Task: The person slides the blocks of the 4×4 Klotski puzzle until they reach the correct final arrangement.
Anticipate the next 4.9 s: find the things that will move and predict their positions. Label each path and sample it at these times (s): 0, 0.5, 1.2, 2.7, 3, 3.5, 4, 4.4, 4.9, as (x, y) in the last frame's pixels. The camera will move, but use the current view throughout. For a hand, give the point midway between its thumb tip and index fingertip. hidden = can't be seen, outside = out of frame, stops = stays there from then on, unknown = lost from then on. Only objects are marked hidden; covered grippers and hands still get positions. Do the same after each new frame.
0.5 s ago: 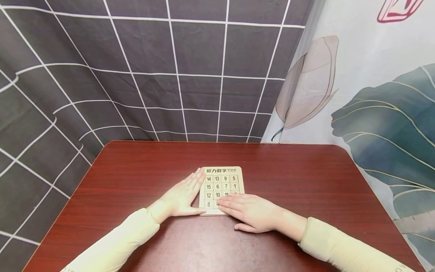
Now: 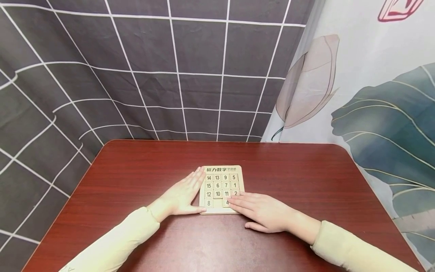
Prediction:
wooden tile number 8: (209, 203) (209, 203) (218, 203) stops
wooden tile number 15: (209, 185) (209, 185) (209, 185) (209, 186) (208, 187) (209, 194) stops
right hand: (239, 216) (225, 217) (229, 214) (218, 202) (216, 200) (219, 205) (217, 191) (218, 199) (222, 188)

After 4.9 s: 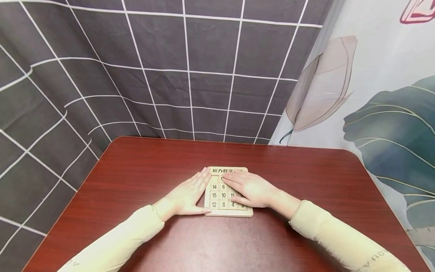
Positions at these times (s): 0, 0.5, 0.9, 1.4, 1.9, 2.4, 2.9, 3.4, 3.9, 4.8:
wooden tile number 9: (232, 179) (232, 179) (232, 178) (223, 178) stops
right hand: (229, 190) (223, 189) (237, 188) (228, 188) (247, 188) (241, 190) (248, 198) (246, 190) (250, 206) (250, 214)

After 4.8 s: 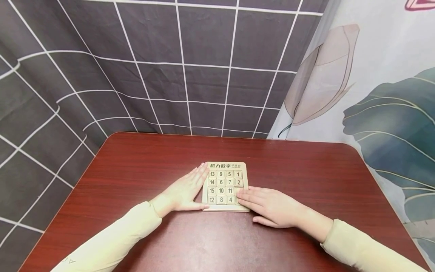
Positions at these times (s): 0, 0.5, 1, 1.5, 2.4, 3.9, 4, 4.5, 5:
wooden tile number 3: (240, 199) (239, 191) (240, 190) (240, 190) hidden hidden hidden hidden hidden
wooden tile number 4: (230, 199) (230, 199) (231, 200) (239, 200) hidden hidden hidden hidden hidden
wooden tile number 12: (212, 199) (212, 199) (212, 199) (212, 199) (212, 199) (219, 201) stops
right hand: (247, 209) (247, 202) (240, 211) (248, 212) (231, 210) (226, 212) (228, 212) (224, 202) (221, 207)

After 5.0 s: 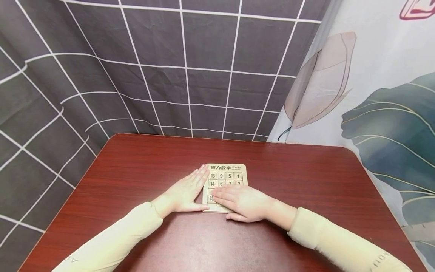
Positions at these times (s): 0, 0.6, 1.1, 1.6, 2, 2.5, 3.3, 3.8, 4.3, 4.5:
wooden tile number 14: (213, 184) (212, 184) (212, 188) (212, 193) stops
wooden tile number 9: (222, 176) (222, 176) (222, 176) (222, 176) hidden hidden (221, 176) (213, 176) stops
right hand: (221, 208) (221, 198) (221, 201) (222, 197) (221, 187) (221, 194) (227, 186) (220, 187) (234, 186) (235, 187)

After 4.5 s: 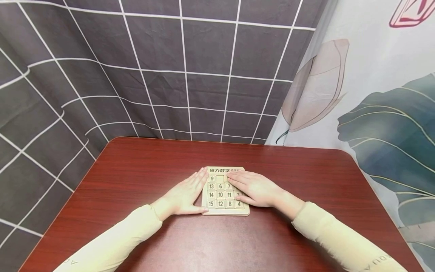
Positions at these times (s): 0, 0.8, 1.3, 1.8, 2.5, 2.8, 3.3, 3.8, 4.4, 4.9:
right hand: (234, 189) (234, 188) (241, 189) (235, 189) (244, 195) (243, 189) (244, 199) (245, 202) (245, 204) (247, 214)

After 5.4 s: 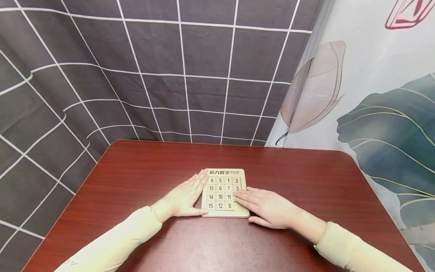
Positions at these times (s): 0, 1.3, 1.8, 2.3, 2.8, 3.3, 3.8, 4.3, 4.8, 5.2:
wooden tile number 12: (220, 206) (220, 206) (221, 205) (230, 205) hidden hidden hidden hidden hidden hidden
wooden tile number 15: (211, 206) (211, 206) (211, 206) (211, 206) (211, 206) (216, 206) (220, 206) stops
right hand: (244, 211) (240, 219) (231, 221) (240, 220) (227, 218) (229, 217) (229, 214) (221, 210) (223, 219) (222, 206)

